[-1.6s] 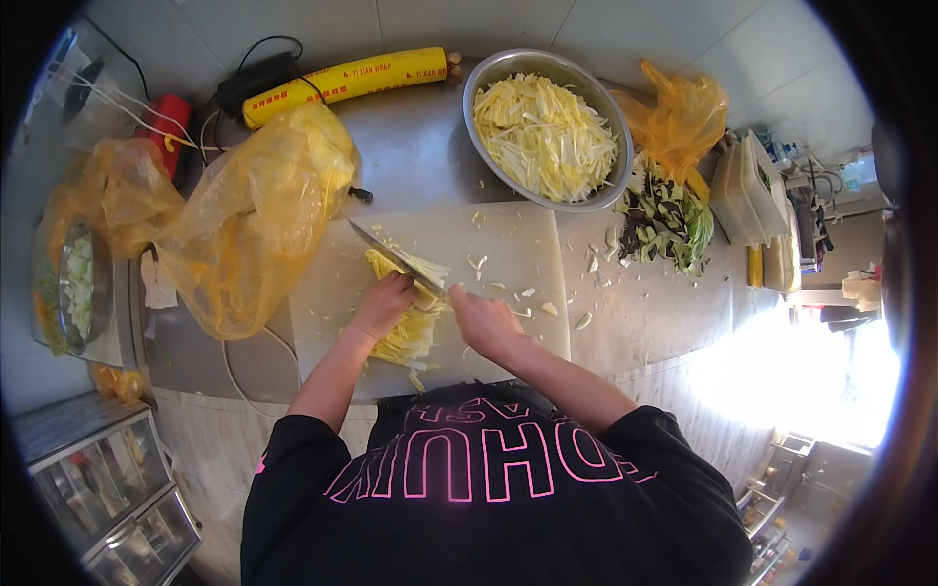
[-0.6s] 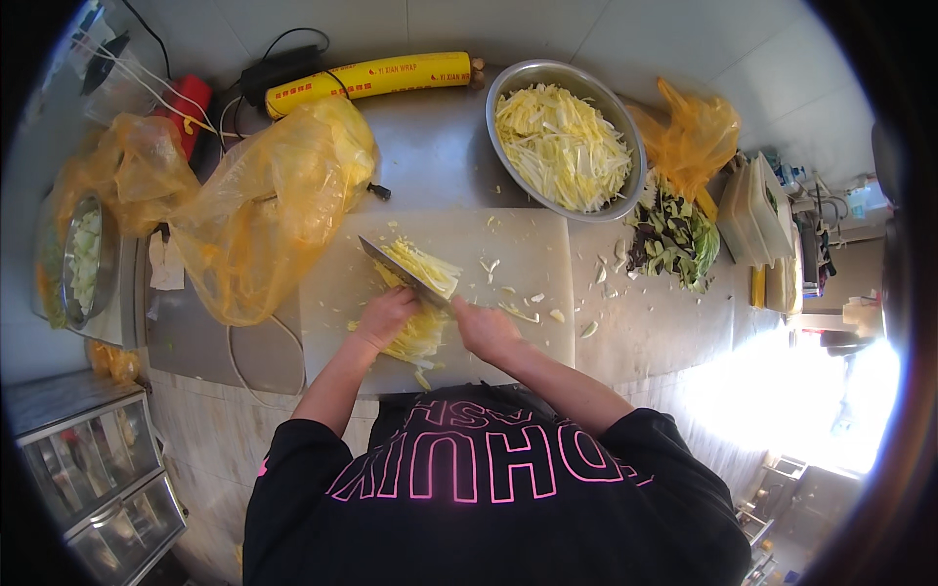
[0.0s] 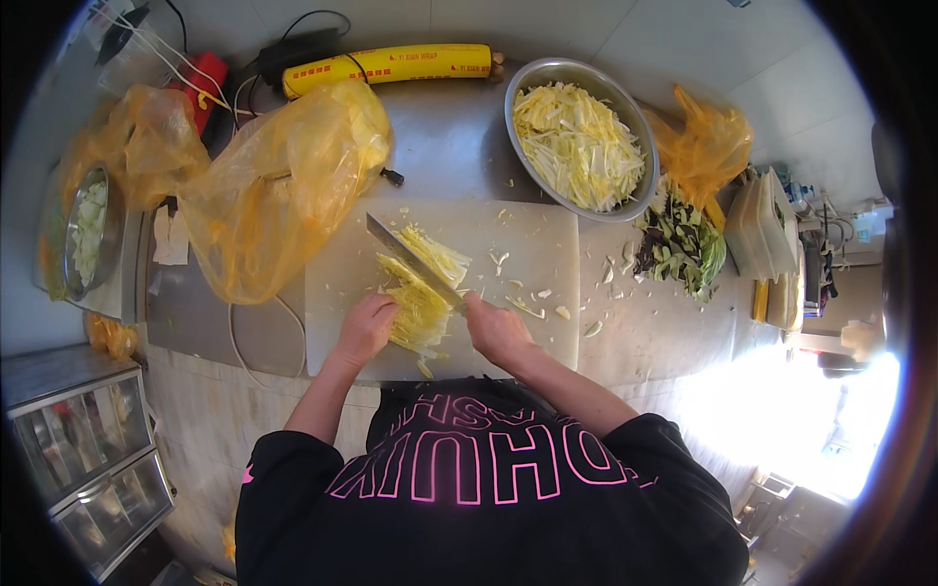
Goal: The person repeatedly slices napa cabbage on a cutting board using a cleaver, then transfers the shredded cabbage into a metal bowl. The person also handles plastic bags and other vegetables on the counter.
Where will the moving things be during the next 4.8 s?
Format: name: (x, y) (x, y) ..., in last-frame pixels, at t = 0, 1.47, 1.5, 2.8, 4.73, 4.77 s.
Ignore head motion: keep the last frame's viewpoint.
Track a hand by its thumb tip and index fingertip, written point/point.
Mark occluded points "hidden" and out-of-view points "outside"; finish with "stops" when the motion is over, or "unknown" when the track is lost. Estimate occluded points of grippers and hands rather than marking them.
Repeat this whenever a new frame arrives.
steel cleaver: (419, 265) (418, 282) (420, 279) (457, 242) (604, 310) (614, 309)
pile of sliced napa cabbage: (421, 293) (401, 276) (401, 276) (418, 263) (574, 131) (574, 131)
left hand: (392, 314)/(398, 308) (417, 344)/(364, 316) (415, 343)/(366, 316) (427, 281)/(387, 263) (457, 360)/(433, 318) (461, 348)/(438, 306)
right hand: (476, 318)/(473, 308) (488, 248)/(475, 248) (480, 245)/(466, 246) (493, 296)/(491, 280) (607, 360)/(608, 363) (614, 358)/(615, 360)

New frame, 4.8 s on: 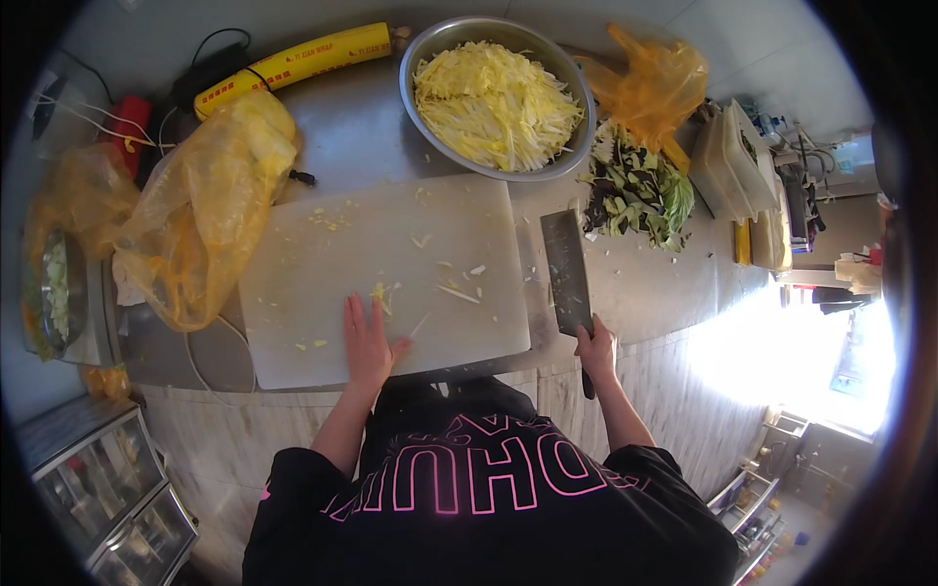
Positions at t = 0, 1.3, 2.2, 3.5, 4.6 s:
steel cleaver: (567, 275) (554, 195) (365, 250) (499, 259) (489, 248)
small napa cabbage head: hidden hidden hidden (230, 177) (296, 133)
large yellow plastic bag of cabbage: (210, 209) (210, 209) (210, 209) (218, 206) (297, 170)
left hand: (406, 340)/(372, 301) (508, 90)/(493, 57) (222, 347)/(216, 334) (263, 152)/(278, 136) (319, 135)/(328, 131)
right hand: (575, 329)/(576, 331) (531, 287)/(532, 281) (391, 296)/(399, 283) (526, 311)/(527, 304) (517, 298)/(520, 292)

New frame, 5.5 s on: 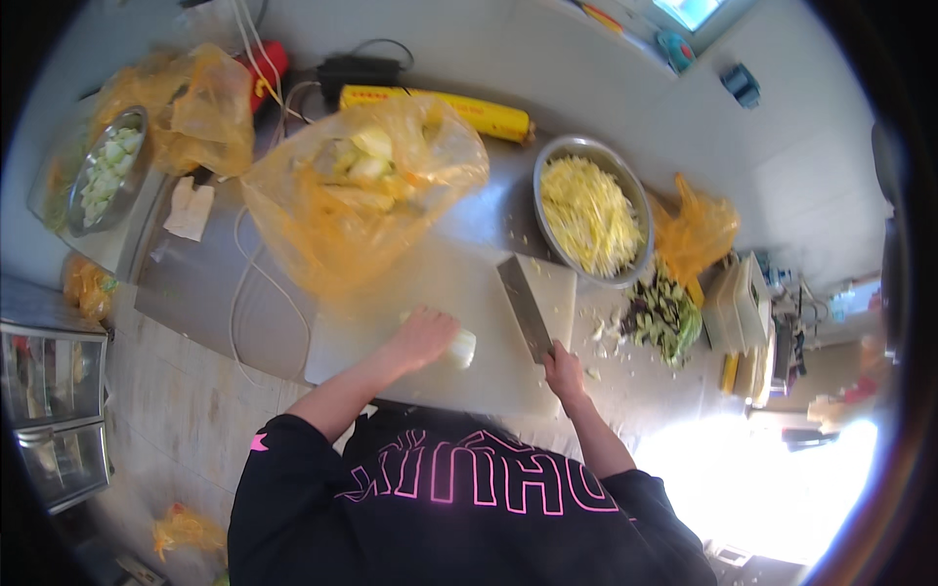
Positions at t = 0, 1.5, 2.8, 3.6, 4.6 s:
steel cleaver: (526, 311) (454, 320) (505, 382) (451, 348) (425, 342)
small napa cabbage head: (447, 343) (431, 345) (444, 355) (419, 345) (425, 339)
left hand: (433, 358)/(451, 326) (433, 374)/(442, 360) (467, 377)/(475, 356) (419, 367)/(435, 354) (426, 374)/(434, 366)
right hand: (545, 357)/(549, 348) (498, 360)/(500, 355) (528, 437)/(532, 429) (493, 393)/(491, 379) (478, 389)/(472, 373)

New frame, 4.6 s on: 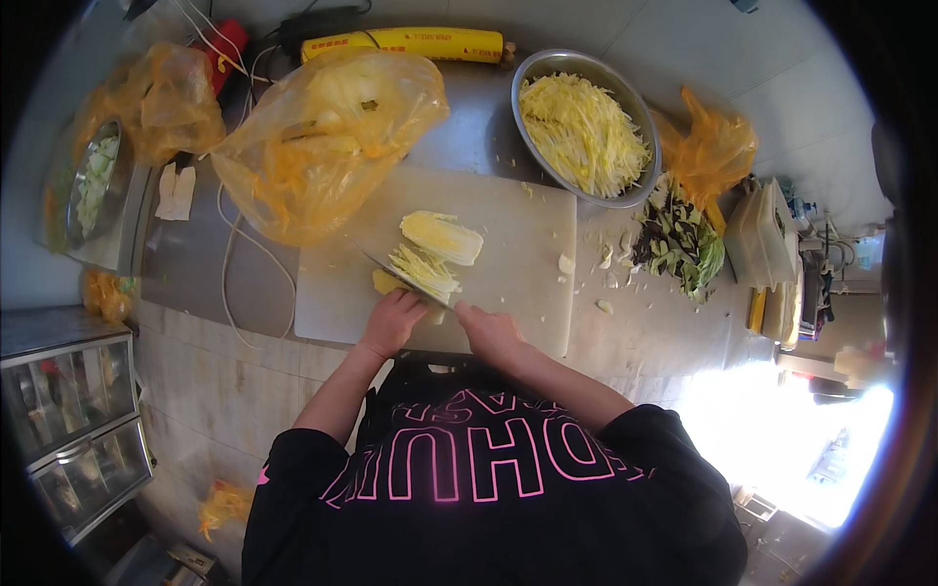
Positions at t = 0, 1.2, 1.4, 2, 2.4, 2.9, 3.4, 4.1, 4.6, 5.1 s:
steel cleaver: (410, 283) (400, 300) (404, 300) (402, 306) (432, 269) (495, 229) (485, 222) (497, 220) (428, 218) (428, 225)
small napa cabbage head: (415, 280) (412, 285) (415, 285) (415, 288) (418, 280) (432, 263) stops
left hand: (418, 317)/(425, 307) (412, 337)/(418, 324) (414, 337)/(420, 324) (416, 336)/(420, 326) (422, 317)/(424, 310) (439, 255)/(451, 245) (444, 256)/(454, 247) (433, 257)/(446, 250) (435, 261)/(443, 255) (434, 266)/(443, 257)
right hand: (472, 329)/(464, 312) (460, 344)/(454, 330) (465, 349)/(461, 335) (463, 351)/(457, 337) (486, 319)/(488, 304) (536, 280)/(542, 274) (500, 292)/(506, 281) (532, 276)/(532, 265) (492, 264)/(485, 251) (489, 272)/(484, 260)

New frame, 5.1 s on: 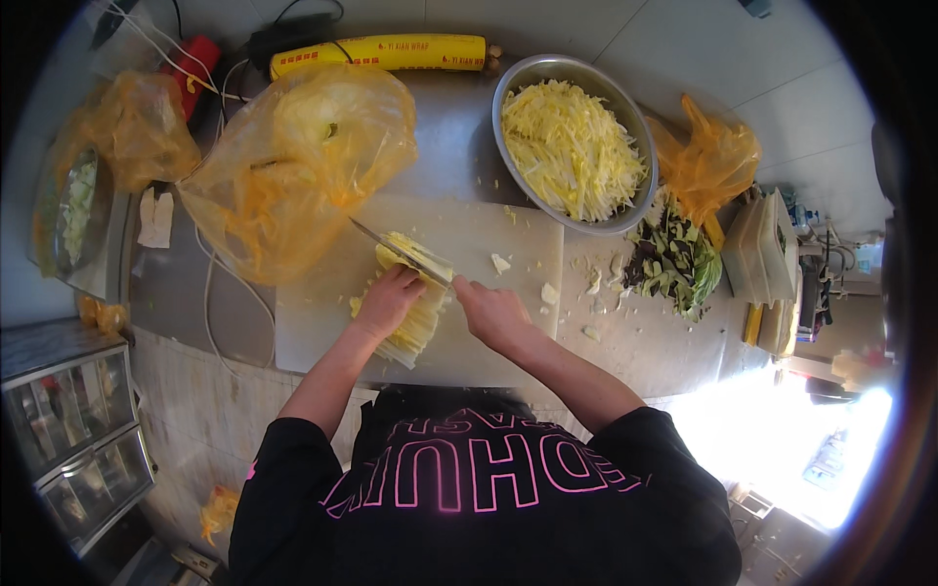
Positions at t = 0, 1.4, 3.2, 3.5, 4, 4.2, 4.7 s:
steel cleaver: (406, 255) (408, 270) (432, 260) (410, 272) (421, 262) (423, 271) (508, 257)
small napa cabbage head: (409, 296) (407, 300) (406, 271) stops
left hand: (414, 295)/(423, 286) (413, 303)/(418, 298) (384, 328)/(317, 307) (392, 303)/(377, 291) (382, 290)/(378, 288) (334, 289)/(329, 280) (355, 300)/(348, 288)
right hand: (470, 304)/(464, 291) (464, 308)/(465, 298) (508, 270)/(502, 262) (459, 255)/(447, 253) (449, 254)/(457, 242) (484, 269)/(490, 263) (535, 309)/(537, 293)

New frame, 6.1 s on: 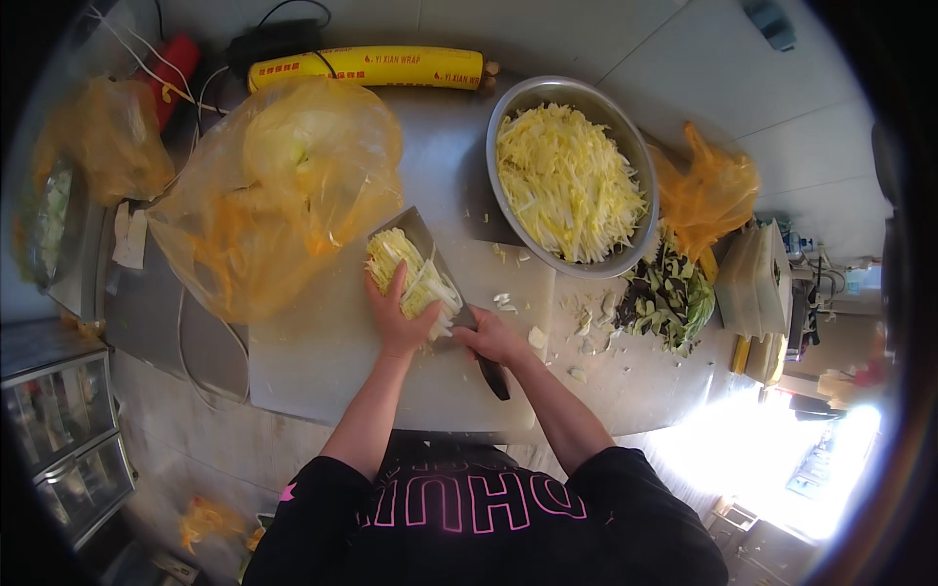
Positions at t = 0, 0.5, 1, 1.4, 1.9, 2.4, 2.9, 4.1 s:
steel cleaver: (429, 271) (582, 184) (672, 163) (515, 278) (542, 326) (528, 328) (519, 322) (506, 305)
small napa cabbage head: (407, 275) (561, 162) (574, 172) stops
large yellow plastic bag of cabbage: (278, 193) (278, 193) (278, 193) (268, 198) (260, 165) (285, 185) stops
napa cabbage wedge with loose leaves: hidden hidden hidden hidden (256, 139) (313, 127) (257, 127) (388, 308)
left hand: (438, 301)/(405, 261) (571, 196)/(563, 141) (566, 182)/(583, 165) (278, 289)/(283, 275) (258, 45)/(262, 9) (311, 155)/(297, 129) (280, 124)/(281, 97) (328, 362)/(310, 335)
right hand: (455, 332)/(455, 323) (575, 251)/(569, 242) (662, 222)/(667, 218) (550, 342)/(554, 338) (563, 382)/(564, 372) (536, 387)/(541, 374) (531, 381)/(535, 369) (524, 357)/(530, 349)

